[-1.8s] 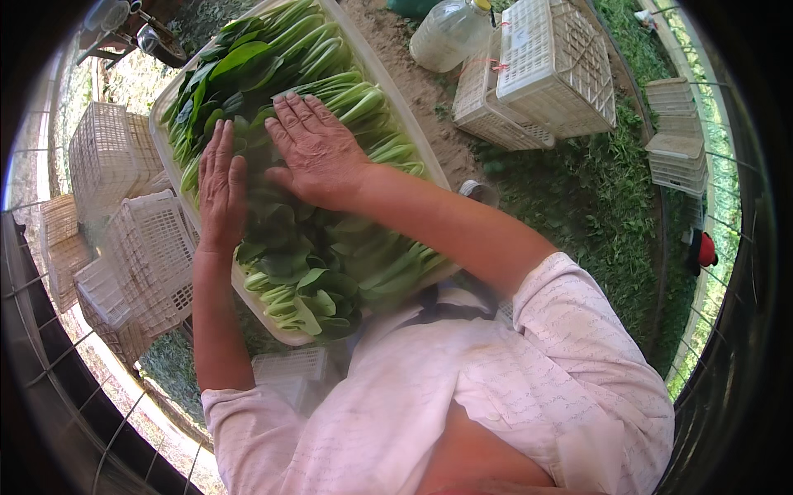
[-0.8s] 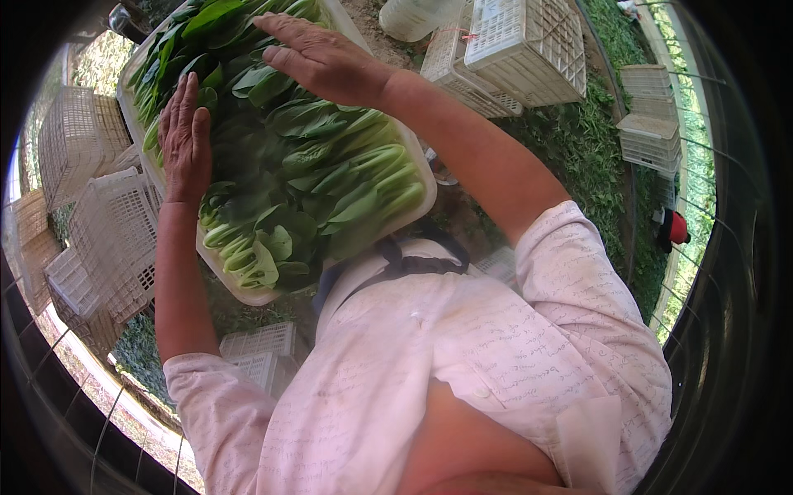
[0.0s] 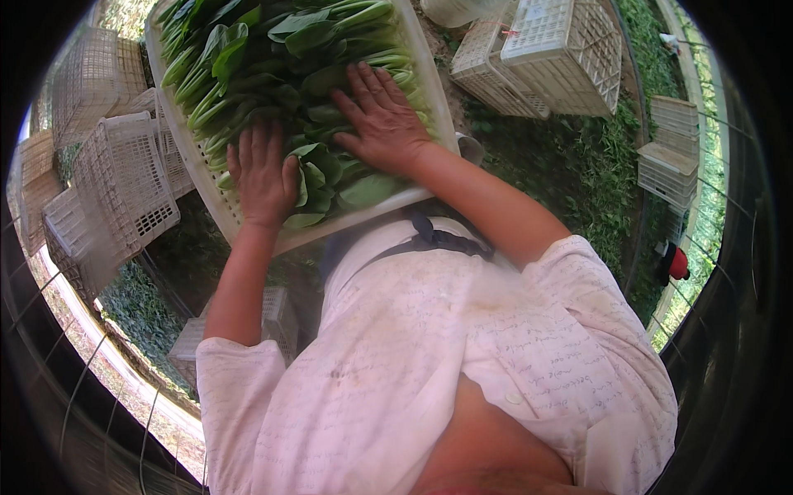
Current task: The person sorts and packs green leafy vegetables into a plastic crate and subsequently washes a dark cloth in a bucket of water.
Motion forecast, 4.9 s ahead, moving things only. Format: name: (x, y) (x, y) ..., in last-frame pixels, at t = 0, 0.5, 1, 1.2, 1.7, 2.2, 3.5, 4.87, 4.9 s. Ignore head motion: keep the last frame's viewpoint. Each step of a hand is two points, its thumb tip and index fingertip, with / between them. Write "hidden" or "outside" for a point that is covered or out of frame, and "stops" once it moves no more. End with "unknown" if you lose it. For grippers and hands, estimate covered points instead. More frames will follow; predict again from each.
left hand: (293, 157)/(276, 121) (261, 175)/(250, 131) (240, 197)/(226, 160) (256, 189)/(238, 158) (259, 187)/(244, 154) (258, 185)/(242, 154) (223, 182)/(207, 153) (207, 97)/(197, 68) (202, 107)/(195, 75)
right hand: (338, 138)/(337, 91) (337, 169)/(329, 138) (302, 192)/(319, 187) (304, 187)/(318, 192) (333, 225)/(334, 210) (329, 178)/(331, 156) (504, 216)/(508, 208) (412, 97)/(428, 49) (441, 123)/(461, 80)

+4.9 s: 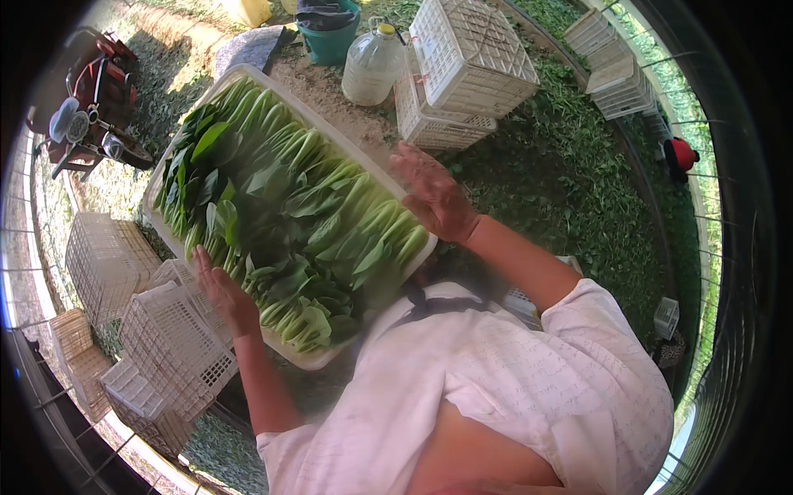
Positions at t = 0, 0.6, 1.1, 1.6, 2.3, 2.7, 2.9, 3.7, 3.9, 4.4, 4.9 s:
left hand: (226, 266)/(208, 243) (297, 246)/(271, 220) (279, 252)/(248, 224) (267, 387)/(243, 371) (201, 407)/(194, 394) (201, 399)/(202, 393) (171, 362)/(174, 356) (112, 248)/(119, 246) (115, 212)/(119, 220) (159, 74)/(166, 77) (230, 26)/(238, 20)
right hand: (400, 202)/(395, 161) (502, 335)/(494, 335) (508, 382)/(500, 383) (491, 344)/(487, 343) (283, 346)/(271, 325) (187, 252)/(179, 223) (179, 201)/(179, 171) (210, 215)/(215, 183) (209, 207)/(214, 190) (136, 108)/(147, 97) (279, 21)/(299, 16)

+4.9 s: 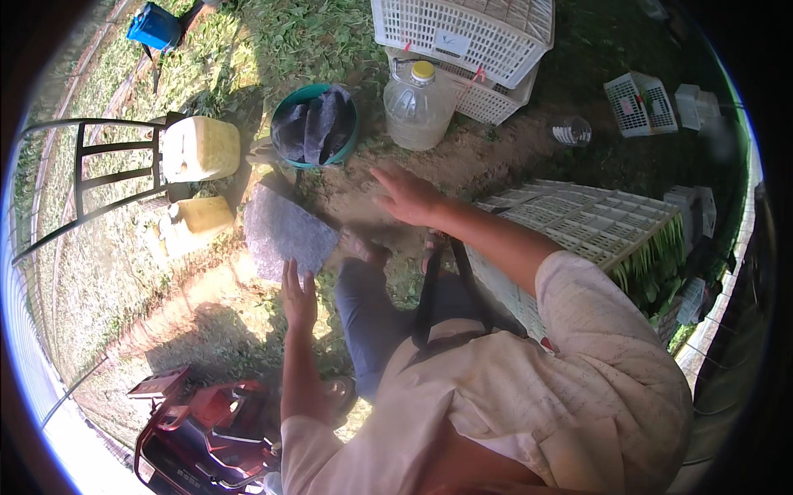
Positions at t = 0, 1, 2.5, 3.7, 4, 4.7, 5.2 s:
dark cloth: (313, 126) (326, 131) (326, 135) (321, 127) (321, 127) (321, 127) (340, 127)
clear plastic jug with yellow cap: (418, 108) (418, 108) (418, 108) (415, 124) (401, 105) stops
left hand: (308, 273)/(292, 258) (327, 156)/(316, 137) (315, 175)/(314, 159) (410, 174)/(398, 159) (380, 166)/(369, 153) (233, 176)/(219, 167) (209, 169)/(187, 163)
right hand: (377, 200)/(376, 170) (335, 143)/(331, 131) (320, 143)/(311, 133) (422, 148)/(422, 127) (404, 97)/(406, 76) (319, 147)/(311, 125) (332, 149)/(315, 129)

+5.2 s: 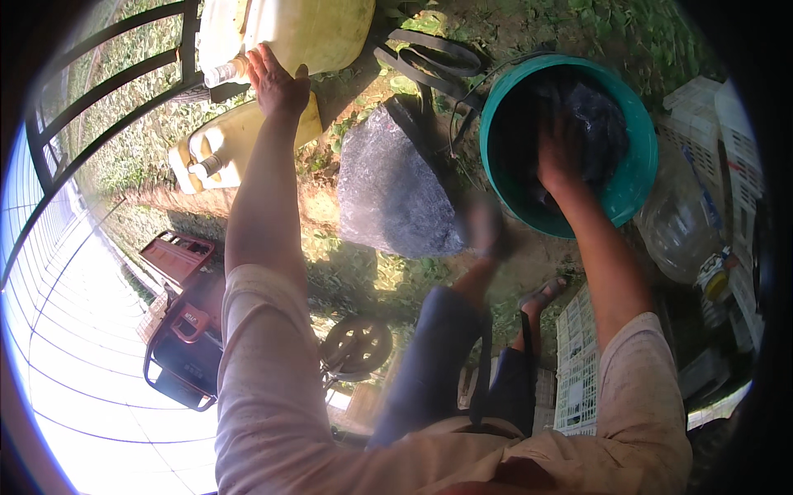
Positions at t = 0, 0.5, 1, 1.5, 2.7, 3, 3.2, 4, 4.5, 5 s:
dark cloth: (580, 130) (568, 130) (567, 138) (560, 139) (555, 116) (546, 116) (555, 122) (552, 109) (547, 115) (552, 116)
left hand: (304, 67)/(257, 47) (290, 67)/(247, 49) (539, 163)/(528, 102) (541, 177)/(530, 122) (531, 166)/(527, 114) (536, 155)/(540, 92) (544, 167)/(561, 114) (538, 154)/(541, 109) (527, 173)/(539, 114) (521, 162)/(520, 122)
right hand: (547, 150)/(545, 103) (533, 132)/(541, 107) (547, 117)/(563, 85) (543, 133)/(558, 97) (560, 154)/(575, 116) (555, 138)/(557, 85) (559, 150)/(557, 105) (537, 140)/(556, 83) (534, 167)/(575, 118) (543, 158)/(569, 127)

